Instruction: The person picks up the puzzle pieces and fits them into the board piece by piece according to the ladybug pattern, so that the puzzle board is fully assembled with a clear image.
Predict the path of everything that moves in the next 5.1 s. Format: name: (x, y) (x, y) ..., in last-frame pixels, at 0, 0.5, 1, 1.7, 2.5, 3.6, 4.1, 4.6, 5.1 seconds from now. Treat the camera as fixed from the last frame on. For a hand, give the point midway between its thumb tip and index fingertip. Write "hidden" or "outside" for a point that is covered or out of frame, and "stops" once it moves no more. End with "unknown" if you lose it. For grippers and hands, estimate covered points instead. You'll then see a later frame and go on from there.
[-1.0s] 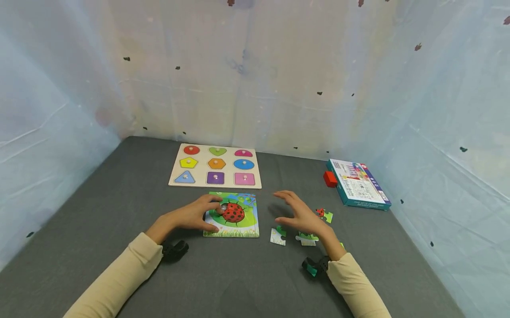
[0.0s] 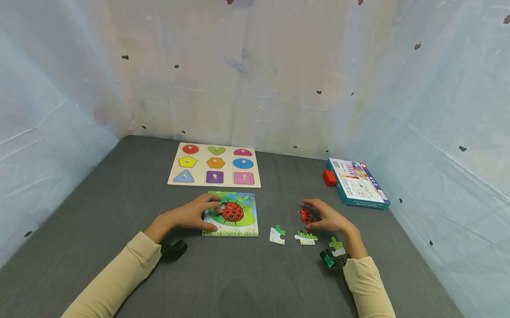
red black-spotted puzzle piece: (305, 216) (306, 216) (305, 215) (288, 205) (250, 204) (229, 211) stops
right hand: (302, 214) (302, 215) (301, 214) (284, 205) (245, 206) (225, 213) stops

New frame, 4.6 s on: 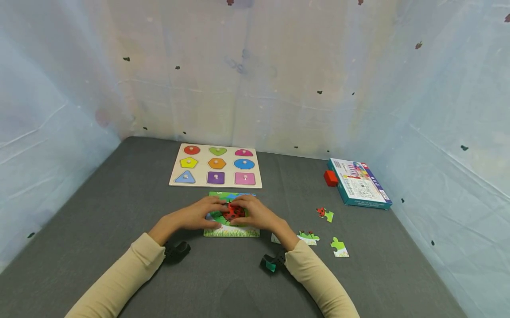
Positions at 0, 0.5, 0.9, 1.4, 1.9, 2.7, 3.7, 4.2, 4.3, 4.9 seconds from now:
red and green puzzle piece: (325, 214) (325, 214) (325, 214) (325, 214) (325, 214) (325, 214) (325, 213) (320, 211) (317, 210) (286, 206)
right hand: (226, 216) (227, 215) (233, 211) (269, 205) (304, 206) (321, 213) (319, 213) (313, 212) (310, 211) (280, 208)

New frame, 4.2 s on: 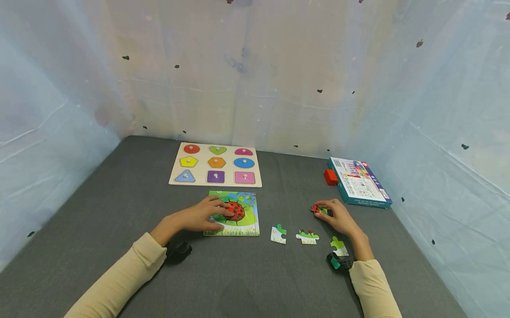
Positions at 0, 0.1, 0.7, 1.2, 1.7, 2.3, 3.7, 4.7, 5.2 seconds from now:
red and green puzzle piece: (320, 210) (316, 209) (286, 205) (259, 205) (246, 208) stops
right hand: (313, 211) (310, 210) (279, 207) (252, 208) (240, 212) (237, 214) (243, 211) stops

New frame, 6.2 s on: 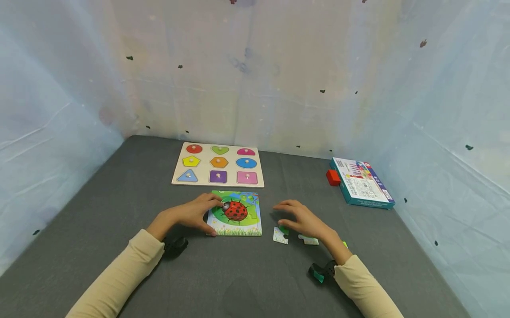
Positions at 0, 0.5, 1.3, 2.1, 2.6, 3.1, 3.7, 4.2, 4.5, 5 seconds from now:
white and dark green corner puzzle piece: (280, 234) (281, 234) (280, 233) (240, 221) (225, 221) (220, 221) stops
right hand: (273, 217) (277, 233) (275, 235) (234, 224) (220, 222) (215, 223) (214, 223) (216, 222) stops

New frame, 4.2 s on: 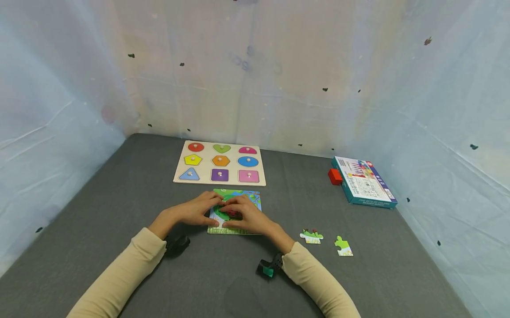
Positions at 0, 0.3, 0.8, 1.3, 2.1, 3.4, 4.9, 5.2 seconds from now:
green and white puzzle piece with ladybug legs: (312, 237) (312, 237) (312, 237) (312, 237) (312, 237) (311, 236) (241, 220) (235, 220)
right hand: (218, 220) (218, 221) (218, 219) (226, 217) (282, 218) (305, 238) (236, 222) (229, 223)

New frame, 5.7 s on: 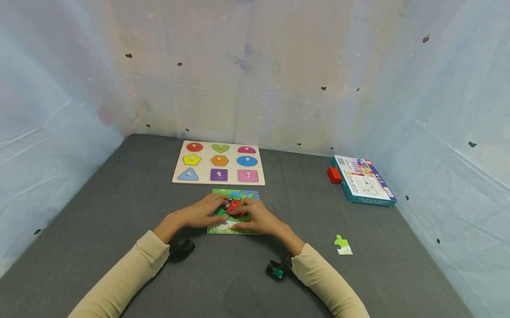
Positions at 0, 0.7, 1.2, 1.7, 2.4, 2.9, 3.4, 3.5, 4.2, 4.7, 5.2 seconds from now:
right hand: (227, 223) (233, 210) (233, 210) (233, 210) (233, 210) (233, 210) (235, 209) (235, 210) (296, 210) (336, 234) (338, 244)

